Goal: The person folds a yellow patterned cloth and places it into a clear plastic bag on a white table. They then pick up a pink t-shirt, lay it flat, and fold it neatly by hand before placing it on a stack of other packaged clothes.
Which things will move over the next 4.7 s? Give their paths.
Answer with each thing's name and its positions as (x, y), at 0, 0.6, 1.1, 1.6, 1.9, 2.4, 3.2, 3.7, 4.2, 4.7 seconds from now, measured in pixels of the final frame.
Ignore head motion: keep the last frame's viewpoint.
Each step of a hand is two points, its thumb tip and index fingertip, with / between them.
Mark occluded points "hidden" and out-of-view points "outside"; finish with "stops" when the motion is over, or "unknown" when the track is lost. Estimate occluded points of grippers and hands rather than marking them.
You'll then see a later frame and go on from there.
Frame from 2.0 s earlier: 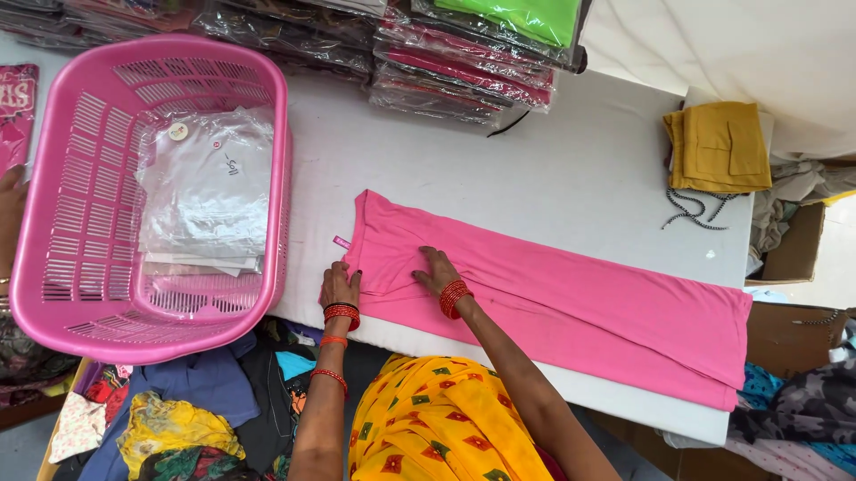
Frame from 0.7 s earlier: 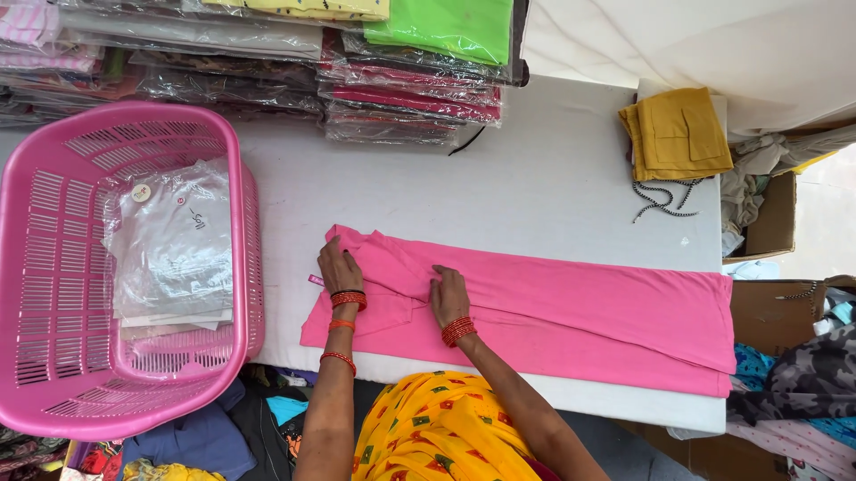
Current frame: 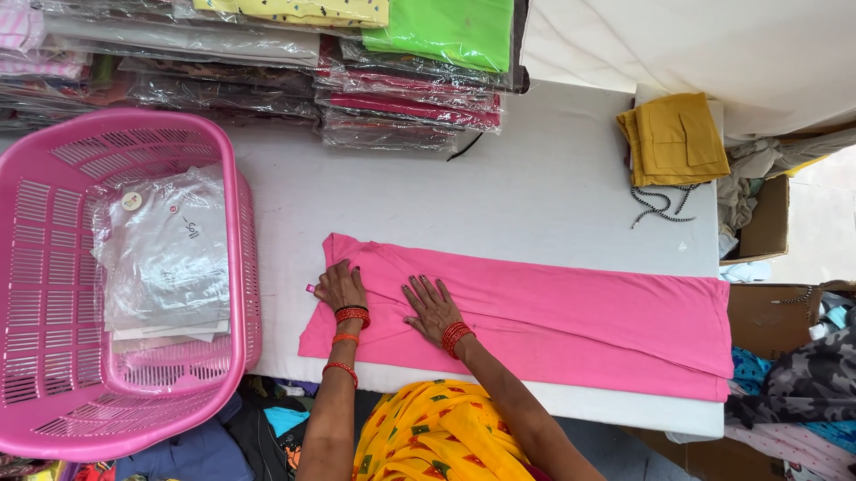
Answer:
left hand: (357, 268)/(346, 258) (347, 275)/(341, 275) (393, 266)/(382, 243) (390, 242)/(368, 218) (449, 278)/(423, 251) (447, 288)/(426, 260) (473, 276)/(450, 250) (497, 278)/(469, 252) (495, 278)/(467, 253) (493, 287)/(467, 261)
right hand: (402, 321)/(402, 285) (404, 317)/(402, 286) (396, 331)/(397, 292) (413, 330)/(413, 292) (478, 304)/(492, 270) (665, 288)/(684, 267) (589, 280)/(610, 255) (709, 265)/(739, 262) (628, 304)/(662, 289) (711, 326)/(726, 332)

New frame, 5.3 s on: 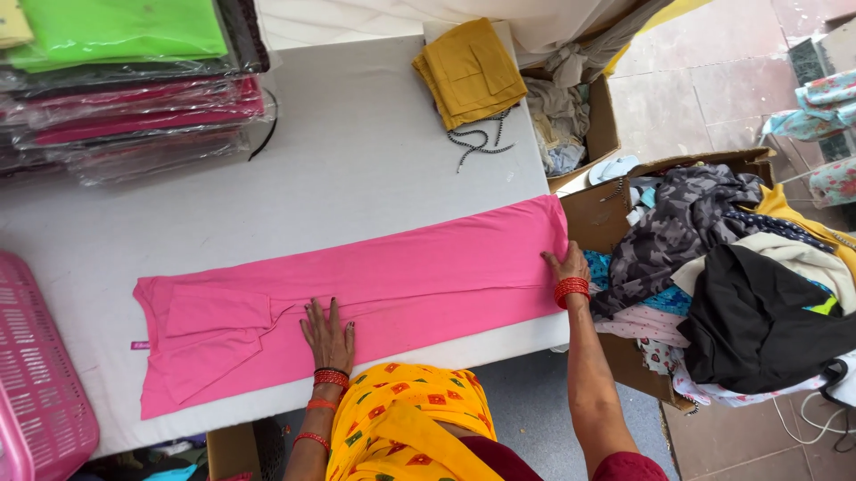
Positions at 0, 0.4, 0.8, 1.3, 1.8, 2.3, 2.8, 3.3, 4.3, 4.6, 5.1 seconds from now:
pink t-shirt: (354, 301) (361, 305) (365, 301) (322, 310) (315, 311) (313, 312) (313, 312) (321, 313) stops
left hand: (349, 323)/(330, 298) (352, 323)/(339, 302) (344, 325)/(336, 308) (346, 322)/(340, 306) (349, 321)/(344, 307) (418, 283)/(411, 258) (450, 291)/(436, 265) (414, 235)/(413, 232) (437, 251)/(421, 225) (437, 267)/(422, 238) (414, 292)/(391, 270)
right hand: (538, 254)/(564, 252) (543, 250)/(558, 247) (546, 256)/(563, 251) (447, 278)/(453, 252) (402, 330)/(397, 305) (434, 307)/(442, 274) (456, 332)/(454, 301) (474, 217)/(472, 203) (454, 234)/(468, 207) (468, 266)/(485, 236) (492, 299)/(514, 273)

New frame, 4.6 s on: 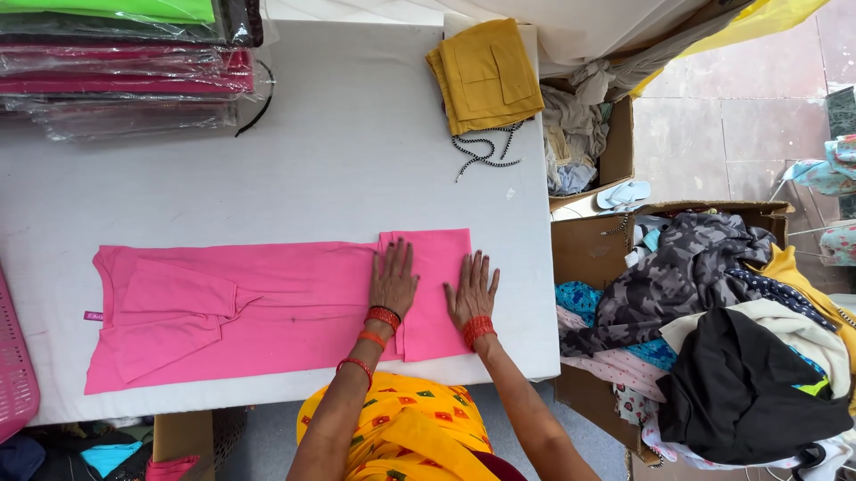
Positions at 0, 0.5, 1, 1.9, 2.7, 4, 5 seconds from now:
pink t-shirt: (285, 309) (285, 309) (288, 298) (287, 300) (290, 298) (211, 295) (208, 302)
left hand: (415, 277)/(404, 245) (385, 302)/(364, 274) (373, 245)/(378, 234) (383, 230)/(386, 227) (380, 276)/(357, 257) (302, 302)/(308, 285) (224, 342)/(243, 327)
right hand: (446, 282)/(471, 254) (466, 321)/(493, 298) (453, 270)/(473, 256) (400, 235)/(394, 223) (464, 287)/(484, 271) (222, 282)/(231, 250) (117, 325)/(122, 284)

